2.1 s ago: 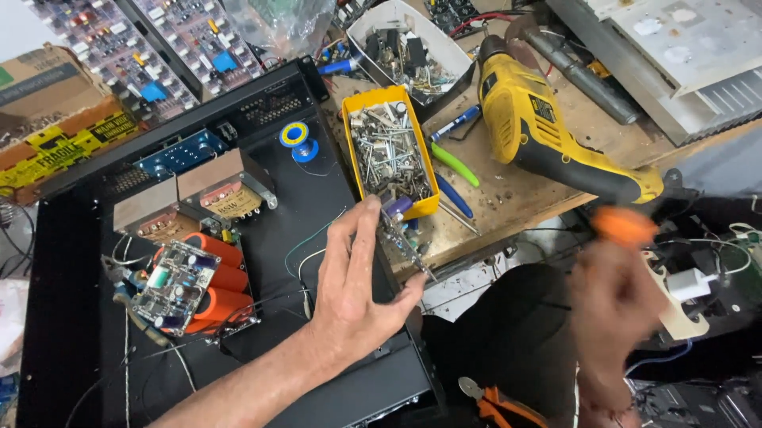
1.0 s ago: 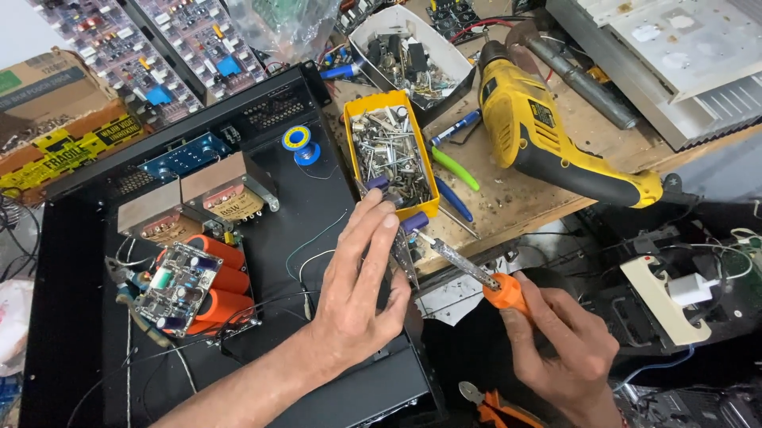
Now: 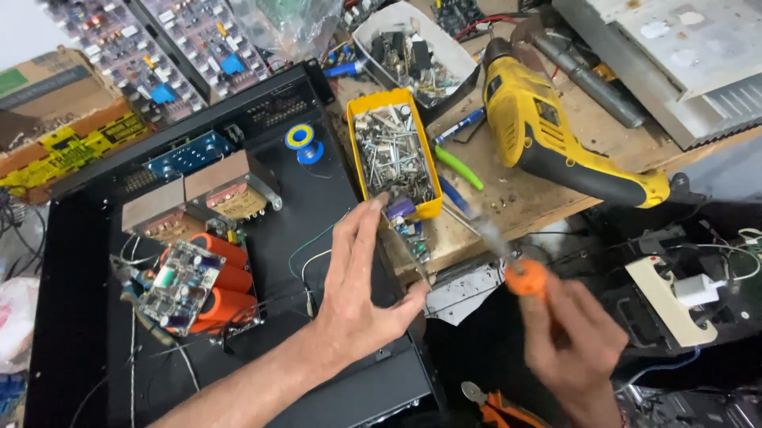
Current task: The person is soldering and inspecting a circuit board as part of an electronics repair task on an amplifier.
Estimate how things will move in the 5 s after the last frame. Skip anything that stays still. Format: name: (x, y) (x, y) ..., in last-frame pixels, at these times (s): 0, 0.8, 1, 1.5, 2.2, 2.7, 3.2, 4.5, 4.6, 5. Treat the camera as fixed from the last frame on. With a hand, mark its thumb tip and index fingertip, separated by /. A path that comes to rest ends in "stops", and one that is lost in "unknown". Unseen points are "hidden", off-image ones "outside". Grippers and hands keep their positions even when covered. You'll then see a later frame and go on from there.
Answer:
small circuit board with purple capacitors: (407, 235) (407, 245) (381, 243) (329, 226) (328, 235) (336, 234) (338, 234) (334, 206) (334, 209) (342, 224)
orange-handled soldering iron: (525, 278) (561, 268) (551, 266) (488, 300) (491, 299) (497, 297) (499, 295) (494, 300) (490, 304) (478, 305)
left hand: (416, 273)/(375, 206) (413, 289)/(375, 195) (353, 253)/(391, 202) (284, 202)/(359, 191) (286, 214)/(352, 197) (296, 210)/(343, 215) (300, 218)/(358, 202) (318, 216)/(324, 182) (323, 223)/(314, 183) (330, 244)/(317, 185)
right hand: (532, 289)/(539, 277) (558, 281)/(545, 290) (550, 282)/(538, 282) (495, 314)/(502, 292) (498, 313)/(504, 295) (501, 306)/(507, 296) (498, 307)/(506, 295) (498, 314)/(504, 297) (496, 316)/(503, 301) (486, 320)/(494, 297)

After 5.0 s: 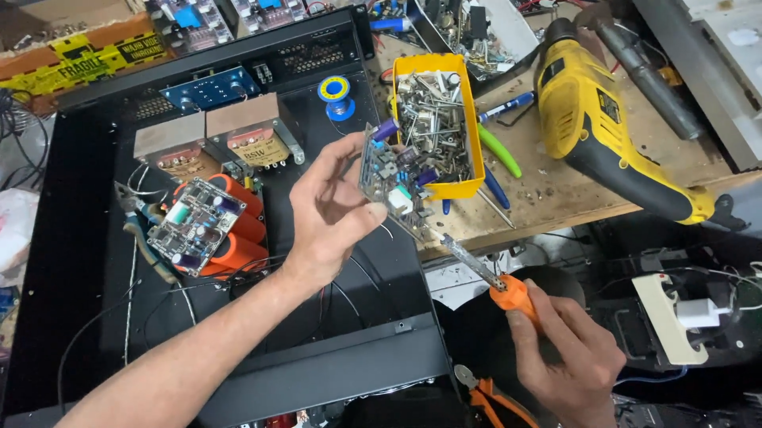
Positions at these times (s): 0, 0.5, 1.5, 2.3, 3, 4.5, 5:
small circuit board with purple capacitors: (393, 184) (395, 185) (397, 183) (398, 182) (397, 184) (368, 187) (368, 188)
orange-handled soldering iron: (510, 292) (505, 297) (507, 293) (507, 288) (501, 285) (556, 276) (552, 278)
left hand: (379, 204)/(370, 137) (379, 206)/(367, 140) (385, 209)/(371, 143) (393, 212)/(375, 139) (393, 212)/(375, 139) (324, 148)/(387, 151) (317, 146)/(396, 145)
right hand: (516, 308)/(529, 287) (510, 313)/(520, 288) (510, 309)/(526, 289) (513, 302)/(527, 286) (507, 300)/(522, 284) (550, 288)/(535, 291) (544, 291)/(536, 283)

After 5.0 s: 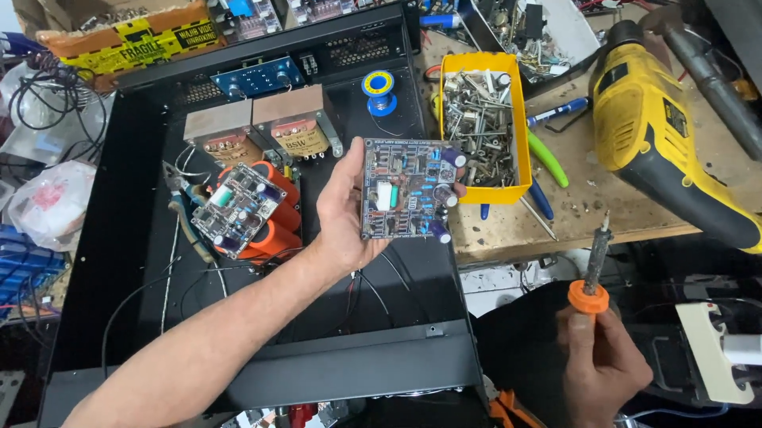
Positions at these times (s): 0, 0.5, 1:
small circuit board with purple capacitors: (406, 189) (407, 194) (401, 208)
orange-handled soldering iron: (588, 297) (587, 297) outside
left hand: (359, 144)/(438, 147) (363, 144)/(446, 154) (373, 185)/(395, 162)
right hand: (579, 310)/(570, 301) (580, 311)/(569, 304) outside/(729, 295)

